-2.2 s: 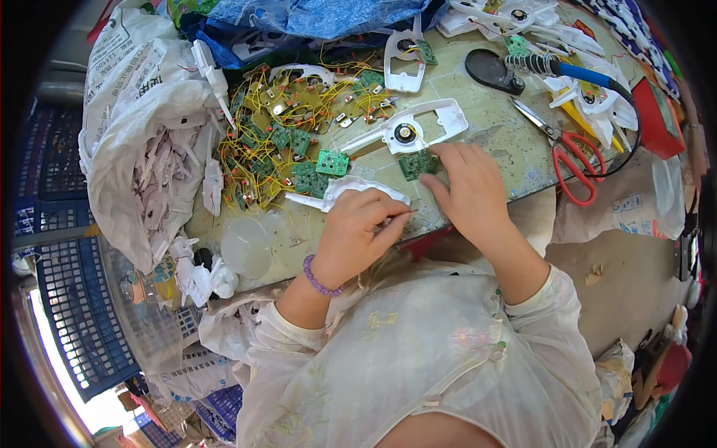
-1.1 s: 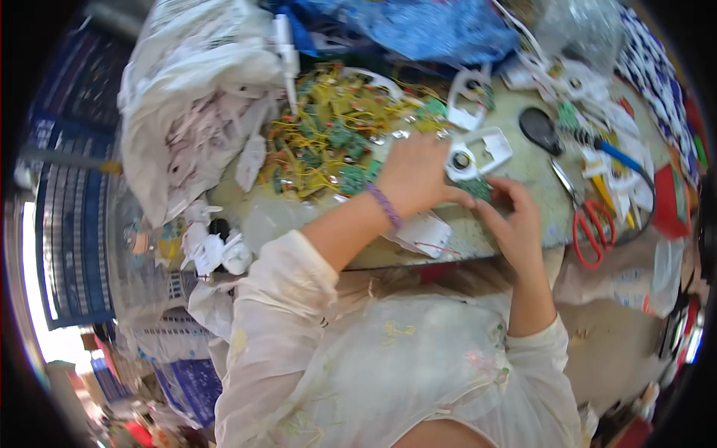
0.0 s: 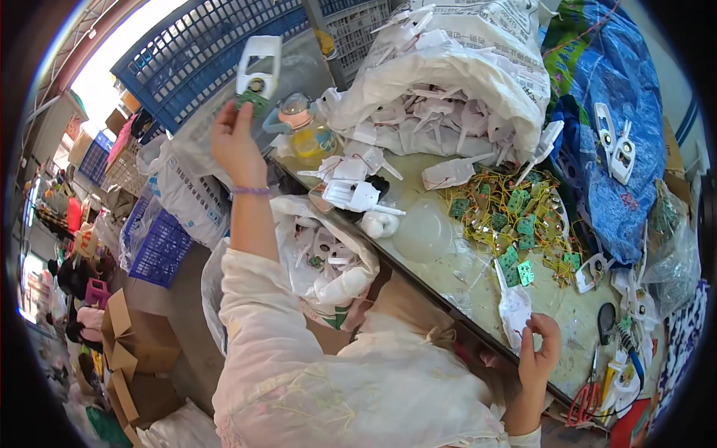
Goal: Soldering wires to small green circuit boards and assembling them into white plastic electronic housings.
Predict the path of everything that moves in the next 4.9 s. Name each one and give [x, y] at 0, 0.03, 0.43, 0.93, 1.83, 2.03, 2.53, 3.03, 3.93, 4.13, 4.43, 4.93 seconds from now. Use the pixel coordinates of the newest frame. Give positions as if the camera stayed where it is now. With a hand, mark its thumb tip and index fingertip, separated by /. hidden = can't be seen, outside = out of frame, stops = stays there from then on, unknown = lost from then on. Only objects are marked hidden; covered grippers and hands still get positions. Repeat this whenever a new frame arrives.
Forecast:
white plastic housing with speaker: [258, 76] [247, 80] [311, 69] hidden hidden hidden hidden hidden hidden hidden hidden hidden
small green circuit board: [252, 103] [242, 104] [308, 89] hidden hidden hidden hidden hidden hidden hidden hidden hidden
white plastic housing with speaker: [623, 157] [623, 157] [623, 157] [623, 157] [627, 156] [625, 138] [617, 253] [579, 292] [567, 303] [571, 313] [574, 312] [572, 293]
small green circuit board: hidden hidden hidden hidden hidden hidden [596, 291] [581, 300] [549, 281] [552, 297] [559, 293] [556, 315]
left hand: [245, 104]/[235, 101] [241, 105]/[232, 103] [303, 85]/[292, 78] [335, 88]/[338, 77] [613, 171]/[614, 156] [627, 150]/[615, 132] [573, 247]/[583, 234] [555, 299]/[559, 281] [553, 279]/[557, 270] [552, 296]/[559, 286] [558, 290]/[566, 282] [549, 318]/[560, 317]
right hand: [528, 331]/[534, 319] [529, 333]/[535, 322] [534, 337]/[539, 325] [523, 349]/[532, 340] [545, 341]/[552, 338] [544, 342]/[551, 339] [580, 314]/[574, 293] [586, 307]/[590, 298] [537, 326]/[548, 328] [558, 331]/[570, 326] [547, 338]/[552, 334] [565, 329]/[567, 325]

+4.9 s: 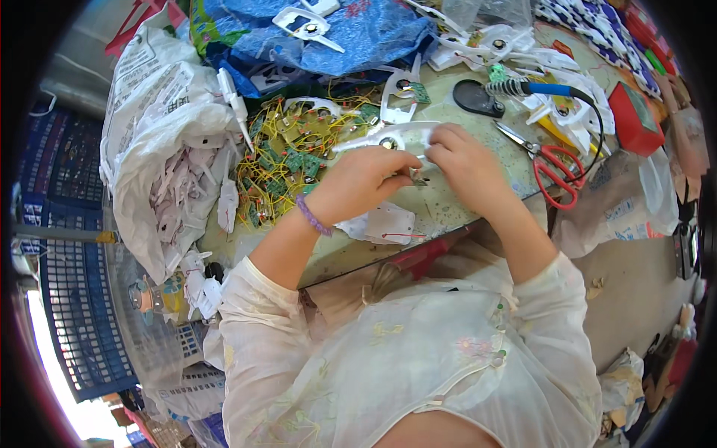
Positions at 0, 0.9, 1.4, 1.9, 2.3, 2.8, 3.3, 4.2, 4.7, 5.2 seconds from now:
small green circuit board: [410, 171] [401, 183] [420, 166] [420, 164] [420, 164] [420, 164] [420, 164] [418, 156] [429, 161] [409, 194]
white plastic back cover with red wire: [379, 223] [372, 214] [382, 214] [379, 213] [392, 216] [390, 213] [392, 200] [386, 206] [390, 210] [374, 224]
left hand: [406, 183]/[415, 169] [404, 245]/[405, 232] [396, 217]/[397, 212] [402, 197]/[400, 193] [400, 201]/[399, 200] [403, 207]/[399, 194] [409, 190]/[411, 182] [390, 193]/[391, 186] [398, 193]/[398, 185] [386, 233]/[386, 230]
right hand: [441, 164]/[438, 159] [424, 205]/[426, 189] [429, 186]/[433, 159] [408, 247]/[414, 217] [421, 203]/[424, 195] [419, 203]/[425, 196] [429, 199]/[431, 182] [415, 173]/[424, 142] [429, 185]/[427, 143] [421, 210]/[398, 178]

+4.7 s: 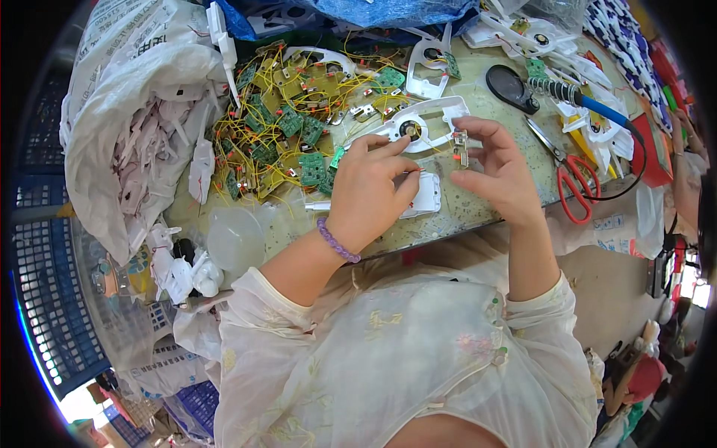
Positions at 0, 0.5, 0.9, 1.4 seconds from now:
small green circuit board: [460, 149] [427, 181] [420, 175] [422, 174]
white plastic back cover with red wire: [401, 196] [384, 211] stops
left hand: [412, 176]/[412, 167] [396, 224]/[397, 220] [409, 204]/[408, 197] [413, 197]/[410, 194]
right hand: [456, 176]/[457, 126] [436, 199]/[416, 160] [432, 199]/[424, 149] [544, 136]/[569, 128]

